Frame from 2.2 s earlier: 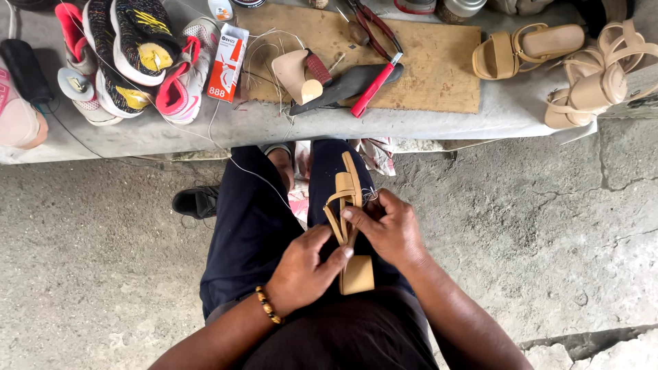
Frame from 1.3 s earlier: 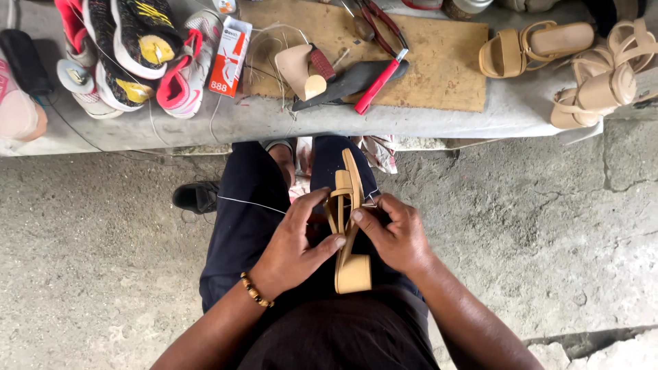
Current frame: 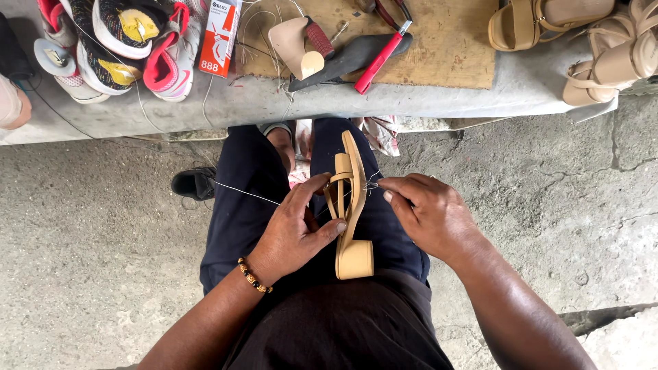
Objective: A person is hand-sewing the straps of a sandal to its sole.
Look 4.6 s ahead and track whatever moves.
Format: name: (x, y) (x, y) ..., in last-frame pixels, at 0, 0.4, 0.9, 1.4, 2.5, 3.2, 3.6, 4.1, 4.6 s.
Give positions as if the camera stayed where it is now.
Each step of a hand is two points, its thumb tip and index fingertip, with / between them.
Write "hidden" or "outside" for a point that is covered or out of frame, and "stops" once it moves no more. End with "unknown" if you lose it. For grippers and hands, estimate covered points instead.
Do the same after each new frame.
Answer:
stitching awl: (382, 186) (383, 192) (470, 233) hidden hidden (372, 216) (367, 218) (375, 214) (388, 211)
white sewing thread: (269, 199) (269, 199) (397, 181) (364, 188) (313, 206) (262, 186) stops
left hand: (343, 222)/(327, 176) (343, 223)/(328, 177) (340, 226)/(324, 182) (346, 230)/(324, 184) (303, 218)/(292, 216) (338, 210)/(327, 157) (339, 210)/(328, 157) (348, 211)/(333, 164) (370, 216)/(362, 167)
right hand: (386, 192)/(376, 184) (391, 195)/(383, 192) (523, 199)/(501, 183) (375, 192)/(371, 190) (366, 199)/(375, 182) (381, 234)/(370, 204) (377, 231)/(362, 208) (393, 226)/(374, 209) (416, 224)/(390, 204)

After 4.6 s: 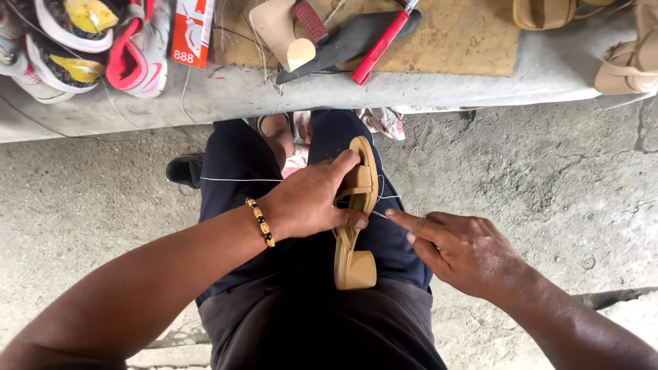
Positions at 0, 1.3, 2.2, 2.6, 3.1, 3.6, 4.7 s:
tan block-heel strappy sandal: (358, 211) (360, 209) (348, 214) (346, 213) (300, 216) (305, 234) (302, 234)
stitching awl: (388, 218) (390, 203) hidden hidden (382, 213) (396, 216) (343, 210)
white sewing thread: (262, 180) (311, 206) (274, 197) (275, 201) (336, 183) (329, 207) (325, 210)
left hand: (368, 226)/(360, 169) (273, 218)/(277, 211) (332, 223)/(341, 215) (334, 222)/(343, 219) (306, 237)/(293, 214) (262, 235)/(258, 248) (281, 234)/(282, 211)
right hand: (417, 233)/(390, 211) (411, 213)/(386, 201) (364, 212)/(373, 213) (364, 209)/(406, 219) (396, 165)/(382, 193) (404, 183)/(387, 206) (354, 211)/(348, 209)

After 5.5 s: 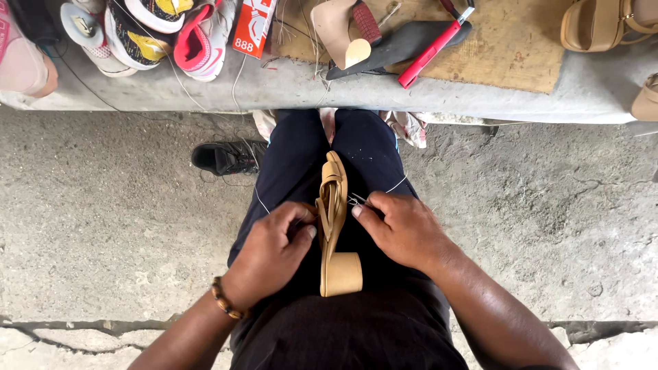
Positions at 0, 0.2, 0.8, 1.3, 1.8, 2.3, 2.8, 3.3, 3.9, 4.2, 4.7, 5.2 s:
tan block-heel strappy sandal: (333, 223) (334, 223) (332, 222) (334, 227) (335, 229) (337, 228) (347, 230) stops
stitching awl: (361, 202) (360, 204) (370, 216) (380, 227) (372, 227) (372, 226) (377, 218) (366, 215) (365, 209) (373, 220) (359, 213) hidden
white sewing thread: (353, 200) (314, 225) (361, 197) (369, 191) (369, 191) (369, 191) (369, 191) (369, 191) (369, 191) (302, 212) (270, 203) (281, 211)
left hand: (311, 230)/(313, 225) (307, 239)/(306, 237) (335, 238)/(325, 227) (334, 242)/(312, 213) (339, 239)/(331, 190) (320, 224)/(322, 199) (345, 225)/(346, 210) (348, 230)/(346, 212) (326, 221)/(325, 195) (274, 220)/(274, 214) (316, 222)/(329, 216) (336, 217)/(341, 206)
right hand: (357, 209)/(368, 216) (356, 209)/(383, 225) (391, 196)/(387, 184) (389, 248)/(376, 215) (381, 241)/(366, 216) (386, 239)/(368, 217) (402, 230)/(377, 214) (392, 225)/(363, 212) (384, 219)/(359, 203) (381, 229)/(365, 213) (360, 220)/(357, 218) (351, 213)/(374, 228)

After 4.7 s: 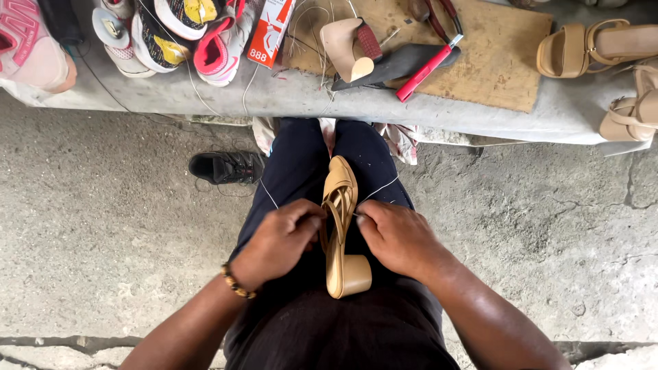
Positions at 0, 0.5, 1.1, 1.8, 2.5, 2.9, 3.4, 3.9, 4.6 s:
stitching awl: (358, 215) hidden hidden (370, 222) (361, 223) (366, 214) (370, 219) (394, 212) (365, 225)
white sewing thread: (273, 201) (284, 210) (286, 211) (285, 206) (277, 207) stops
left hand: (317, 221)/(329, 217) (336, 217)/(341, 208) (331, 233)/(339, 214) (355, 248)/(340, 217) (338, 241)/(329, 215) (342, 237)/(333, 215) (320, 230)/(339, 213) (355, 238)/(345, 183) (329, 234)/(332, 200)
right hand: (358, 221)/(355, 220) (351, 213)/(372, 229) (351, 220)/(369, 230) (354, 234)/(379, 241) (369, 228)/(357, 219) (370, 224)/(357, 219) (344, 263)/(362, 224) (401, 232)/(384, 210) (376, 237)/(363, 217)

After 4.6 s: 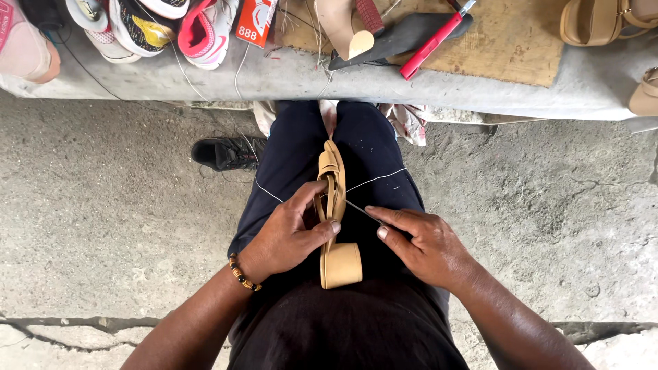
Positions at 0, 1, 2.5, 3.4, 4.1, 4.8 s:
tan block-heel strappy sandal: (333, 215) (341, 211) (350, 215) (340, 213) (341, 212) (341, 203)
stitching awl: (368, 214) (371, 199) (374, 197) (377, 202) (380, 204) (393, 203)
white sewing thread: (273, 195) (273, 195) (282, 192) (304, 187) (361, 201) (364, 195)
left hand: (330, 224)/(333, 188) (330, 212)/(331, 177) (358, 228)/(342, 200) (240, 171)/(231, 161) (320, 214)/(324, 191) (324, 218)/(336, 194)
right hand: (380, 227)/(366, 205) (383, 209)/(362, 198) (365, 204)/(369, 218) (380, 211)/(374, 200) (391, 207)/(383, 202) (401, 217)/(392, 207)

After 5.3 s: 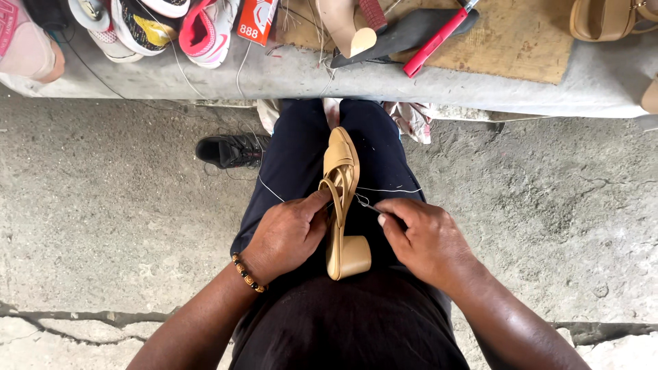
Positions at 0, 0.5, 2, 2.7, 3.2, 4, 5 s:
white sewing thread: (363, 198) (362, 197) (355, 197) (301, 203) (318, 205) (324, 205) (318, 196)
left hand: (323, 216)/(336, 195) (321, 217)/(336, 197) (344, 225)/(332, 223) (272, 205)/(256, 227) (330, 216)/(308, 203) (334, 220)/(315, 206) (316, 210)/(316, 186)
right hand: (381, 217)/(374, 208) (383, 201)/(376, 195) (380, 201)/(367, 214) (331, 235)/(363, 221) (329, 237)/(367, 226) (341, 233)/(373, 226) (376, 263)/(380, 232)

